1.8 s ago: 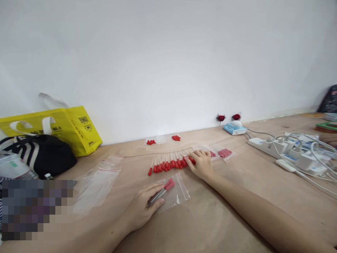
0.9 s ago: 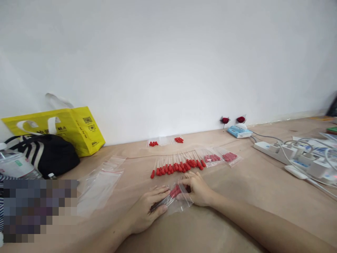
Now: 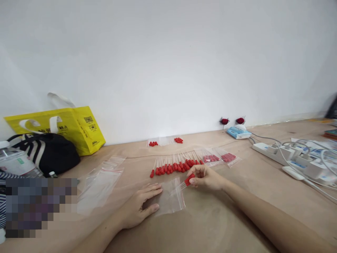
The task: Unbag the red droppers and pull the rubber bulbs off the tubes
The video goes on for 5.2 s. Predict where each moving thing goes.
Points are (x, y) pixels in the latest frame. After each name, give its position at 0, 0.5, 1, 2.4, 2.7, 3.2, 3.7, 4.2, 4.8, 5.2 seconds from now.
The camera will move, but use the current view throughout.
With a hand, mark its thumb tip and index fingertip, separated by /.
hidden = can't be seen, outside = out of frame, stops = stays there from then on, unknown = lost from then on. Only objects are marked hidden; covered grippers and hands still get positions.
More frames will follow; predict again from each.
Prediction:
clear zip bag: (168, 197) (168, 201) (168, 201) (147, 215) (102, 183) (102, 192) (100, 192) (100, 192) (100, 192) (105, 195)
clear zip bag: (227, 157) (227, 157) (227, 157) (227, 157) (227, 157) (227, 157) (227, 157) (221, 150) (222, 153) (226, 157)
pair of red-bulb droppers: (185, 183) (199, 156) (196, 160) hidden hidden hidden hidden hidden hidden hidden
left hand: (158, 206)/(164, 190) (167, 184)/(171, 182) (191, 166)/(194, 161) (140, 201)/(142, 194) (92, 183)/(91, 179) (122, 180)/(122, 173) (149, 167)/(151, 164) (151, 168)/(151, 170) (150, 168)/(150, 170) (116, 188)/(119, 180)
right hand: (191, 182)/(191, 178) (198, 157)/(199, 156) (195, 163)/(192, 159) (181, 222)/(168, 201) (180, 220)/(170, 202) (180, 217)/(170, 200) (182, 195)/(179, 191) (215, 152)/(217, 151) (221, 155)/(227, 153) (226, 152)/(231, 156)

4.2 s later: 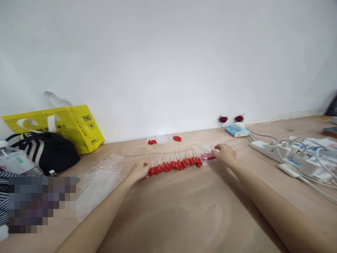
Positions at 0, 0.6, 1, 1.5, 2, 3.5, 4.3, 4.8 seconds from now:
clear zip bag: (97, 190) (97, 190) (103, 194) (99, 193) (99, 197) stops
clear zip bag: (219, 149) (219, 151) (224, 155) (205, 148) (170, 209) stops
left hand: (150, 167)/(150, 168) (148, 166)/(148, 169) (115, 186)/(118, 178) (106, 187)/(101, 184) (161, 215)/(167, 194) (177, 191)/(185, 190) (178, 191)/(181, 197) (179, 196)/(185, 196)
right hand: (213, 150)/(215, 149) (219, 153)/(224, 151) (223, 151)/(229, 154) (211, 146)/(212, 148) (168, 196)/(169, 185) (185, 197)/(185, 200) (185, 195)/(187, 198) (186, 193)/(185, 199)

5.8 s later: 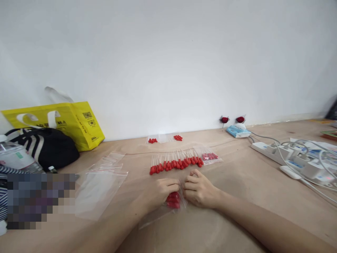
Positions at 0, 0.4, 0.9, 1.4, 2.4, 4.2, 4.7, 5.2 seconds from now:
clear zip bag: (166, 207) (167, 204) (167, 198) (166, 199) (166, 198) (160, 198) stops
bunch of red-bulb droppers: (172, 203) (171, 201) (171, 199) (172, 198) (175, 191) hidden (144, 170) (144, 170)
pair of red-bulb droppers: (171, 195) (169, 190) (170, 188) (169, 190) (169, 188) (165, 188) stops
left hand: (176, 188)/(179, 193) (158, 213)/(165, 191) (158, 201)/(166, 192) (159, 198)/(166, 190) (155, 199)/(161, 187) unknown
right hand: (185, 191)/(188, 197) (187, 192)/(183, 195) (178, 196)/(175, 192) (179, 206)/(179, 195) (178, 198)/(175, 188) (182, 181)/(179, 184) (178, 185)/(176, 187) (173, 187)/(174, 187)

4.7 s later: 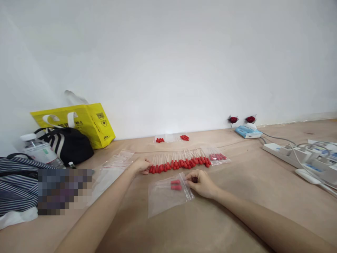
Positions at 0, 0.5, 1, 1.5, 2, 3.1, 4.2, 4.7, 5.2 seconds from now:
pair of red-bulb droppers: (172, 186) (170, 186) (172, 187) (174, 190) (186, 189) (178, 175) (168, 161) (164, 163) (159, 165)
left hand: (155, 162)/(153, 164) (153, 164)/(150, 169) (166, 200)/(172, 183) (166, 202)/(172, 184) (164, 201)/(171, 185) (181, 170)/(179, 172) (172, 151)/(171, 151) unknown
right hand: (185, 183)/(184, 185) (180, 185)/(181, 185) (177, 198)/(179, 190) (177, 200)/(180, 193) (192, 194)/(189, 191) (183, 184)/(183, 182) (181, 196)/(187, 196) stops

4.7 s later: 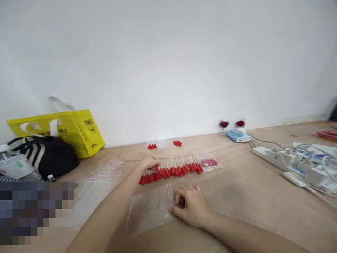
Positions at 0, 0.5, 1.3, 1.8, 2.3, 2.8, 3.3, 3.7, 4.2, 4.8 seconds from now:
clear zip bag: (151, 209) (151, 209) (122, 211) (95, 201) (95, 196) (94, 200) stops
clear zip bag: (208, 161) (208, 161) (208, 161) (206, 161) (211, 159) (164, 222) (163, 211) (165, 211) (164, 213) (163, 216)
bunch of red-bulb droppers: (209, 162) (209, 162) (209, 162) (207, 163) (212, 162) (171, 223) (166, 216) (167, 215) stops
right hand: (172, 210)/(178, 208) (174, 209)/(179, 210) (179, 194)/(178, 191) (209, 160)/(218, 159) (216, 155)/(219, 160) (174, 205)/(174, 198) (183, 200)/(184, 203) (183, 204)/(179, 204) (180, 206)/(180, 210) (180, 206)/(180, 207)

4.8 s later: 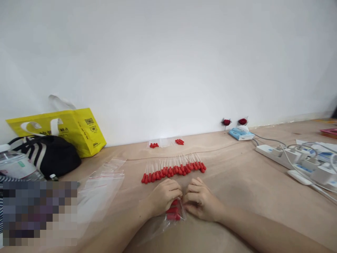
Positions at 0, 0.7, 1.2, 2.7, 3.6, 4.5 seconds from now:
clear zip bag: (168, 215) (169, 213) (168, 215) (169, 203) (169, 206) (170, 207)
bunch of red-bulb droppers: (173, 212) (172, 210) (172, 211) (172, 200) (175, 200) (192, 197)
left hand: (179, 194)/(181, 201) (178, 194)/(179, 201) (180, 198)/(176, 203) (160, 205)/(166, 192) (161, 206)/(167, 193) (158, 209)/(166, 192)
right hand: (184, 205)/(185, 206) (185, 199)/(188, 205) (182, 198)/(187, 206) (176, 203)/(175, 190) (178, 208)/(178, 198) (194, 202)/(192, 197)

